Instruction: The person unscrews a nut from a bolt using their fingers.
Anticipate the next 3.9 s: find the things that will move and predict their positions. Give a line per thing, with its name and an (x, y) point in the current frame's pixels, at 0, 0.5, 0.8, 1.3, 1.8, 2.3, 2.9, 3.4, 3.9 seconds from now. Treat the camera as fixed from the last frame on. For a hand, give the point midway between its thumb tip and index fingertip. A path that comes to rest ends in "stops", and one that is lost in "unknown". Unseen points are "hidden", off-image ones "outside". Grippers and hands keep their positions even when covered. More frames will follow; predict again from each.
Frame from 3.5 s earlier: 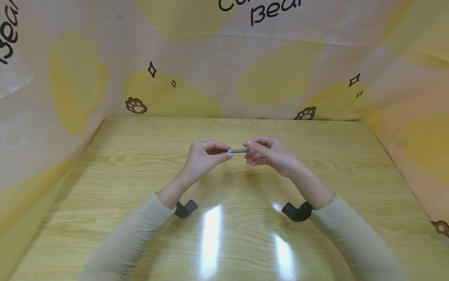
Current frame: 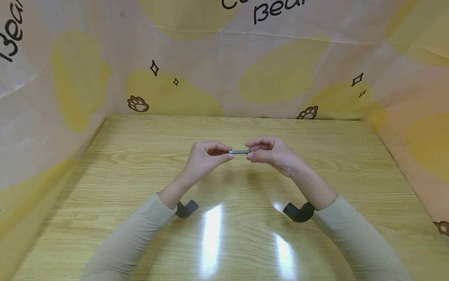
silver metal bolt: (238, 152) (237, 151) (237, 150) (233, 150) (229, 154) (226, 157) (229, 164) stops
small silver hex nut: (250, 151) (250, 151) (253, 151) (256, 152) (265, 153) (267, 157) (262, 163) stops
left hand: (230, 154) (229, 154) (229, 153) (225, 152) (222, 156) (219, 158) (223, 162) stops
right hand: (246, 153) (245, 152) (247, 152) (251, 153) (260, 155) (263, 159) (259, 164) (256, 166) (256, 167)

